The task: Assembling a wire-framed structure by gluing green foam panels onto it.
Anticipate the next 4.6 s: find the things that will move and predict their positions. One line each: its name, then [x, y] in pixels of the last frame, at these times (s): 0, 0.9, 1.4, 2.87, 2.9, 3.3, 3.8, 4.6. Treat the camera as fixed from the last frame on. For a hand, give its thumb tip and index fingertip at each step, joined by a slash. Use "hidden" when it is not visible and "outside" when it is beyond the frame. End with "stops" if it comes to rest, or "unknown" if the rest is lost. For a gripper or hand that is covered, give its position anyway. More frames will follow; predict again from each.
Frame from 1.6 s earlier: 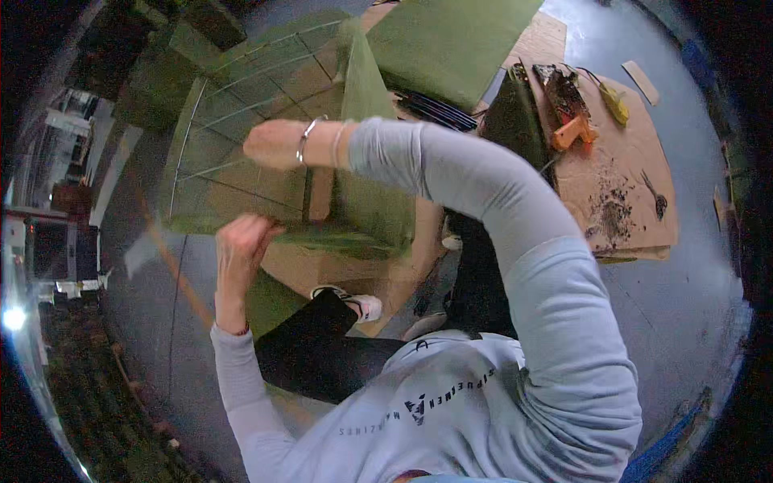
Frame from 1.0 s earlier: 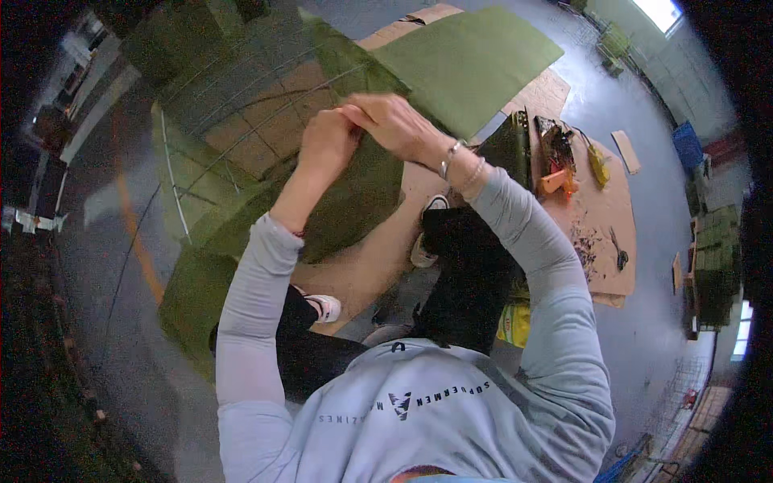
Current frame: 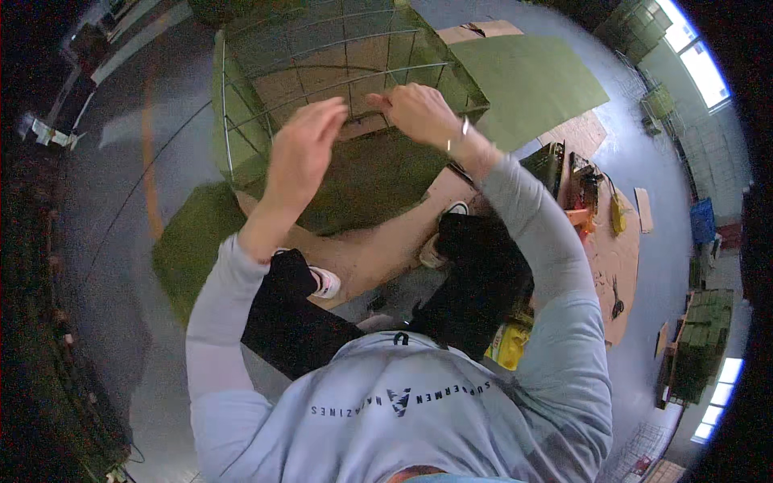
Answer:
wire cage frame with green panels: [341, 103] [348, 98] [344, 91] [349, 94] [349, 91] [341, 97] [341, 100] [351, 117]
left hand: [343, 129]/[339, 116] [328, 58]/[304, 64] [348, 54]/[328, 65] [348, 146]/[327, 129] [349, 149]/[328, 119] [343, 155]/[320, 147] [336, 196]/[311, 148] [356, 146]/[340, 125]
right hand: [371, 113]/[388, 112] [332, 113]/[345, 126] [317, 153]/[348, 152] [366, 97]/[376, 92] [373, 87]/[383, 81] [389, 84]/[401, 73] [392, 78]/[403, 66] [391, 74]/[401, 58]

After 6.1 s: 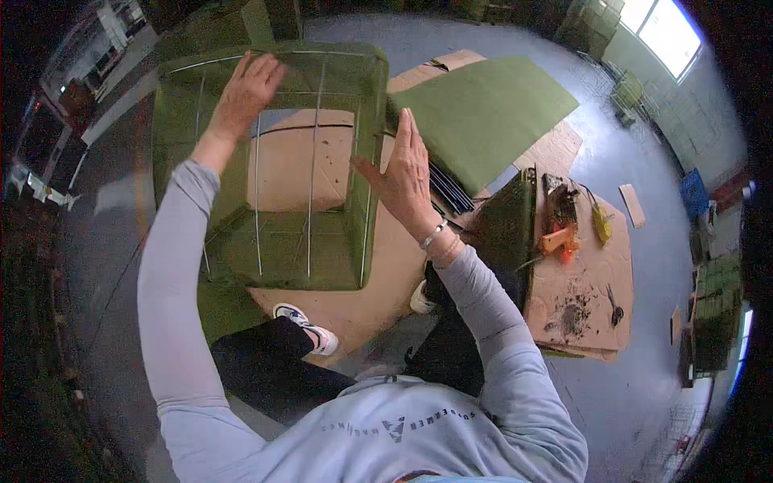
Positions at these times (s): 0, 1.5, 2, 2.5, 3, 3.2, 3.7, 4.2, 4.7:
wire cage frame with green panels: [275, 167] [355, 179] [373, 152] [366, 180] [358, 193] [362, 202] [369, 193] [363, 182] [356, 189]
orange hot glue gun: [559, 229] [559, 229] [582, 245] [595, 244] [528, 274] [441, 294] [391, 312] [377, 291] [355, 296]
left hand: [260, 82]/[272, 69] [397, 117]/[387, 118] [383, 124]/[364, 126] [362, 150]/[341, 155] [316, 173]/[306, 179] [320, 180]/[315, 183] [319, 194]/[315, 192] [328, 193]/[324, 192] [330, 194]/[325, 191]
right hand: [366, 156]/[407, 111] [564, 266]/[558, 268] [549, 228]/[545, 234] [592, 257]/[590, 246] [536, 284]/[532, 268] [427, 320]/[424, 295] [377, 339]/[380, 317] [365, 322]/[366, 306] [345, 326]/[343, 313]

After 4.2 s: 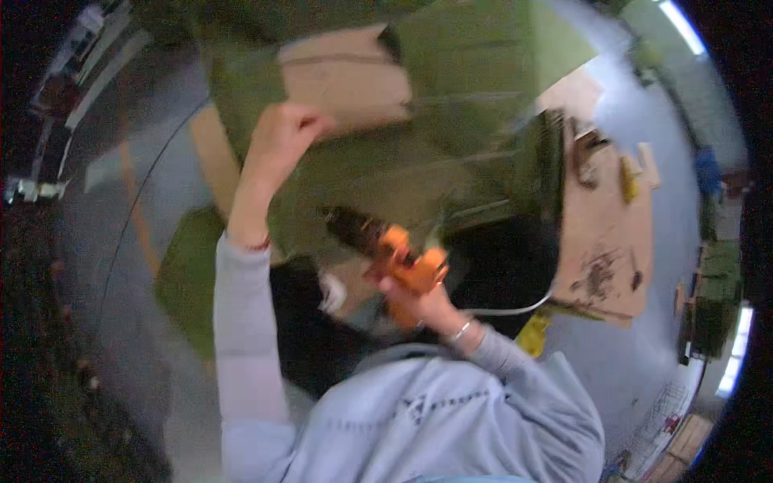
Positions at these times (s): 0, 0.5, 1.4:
wire cage frame with green panels: [368, 121] [360, 129] [374, 161]
orange hot glue gun: [393, 254] [366, 262] [330, 256]
left hand: [326, 136]/[320, 135] [328, 136]/[322, 134] [314, 125]/[312, 127]
right hand: [378, 289]/[377, 268] [354, 295]/[350, 278] [305, 291]/[310, 277]

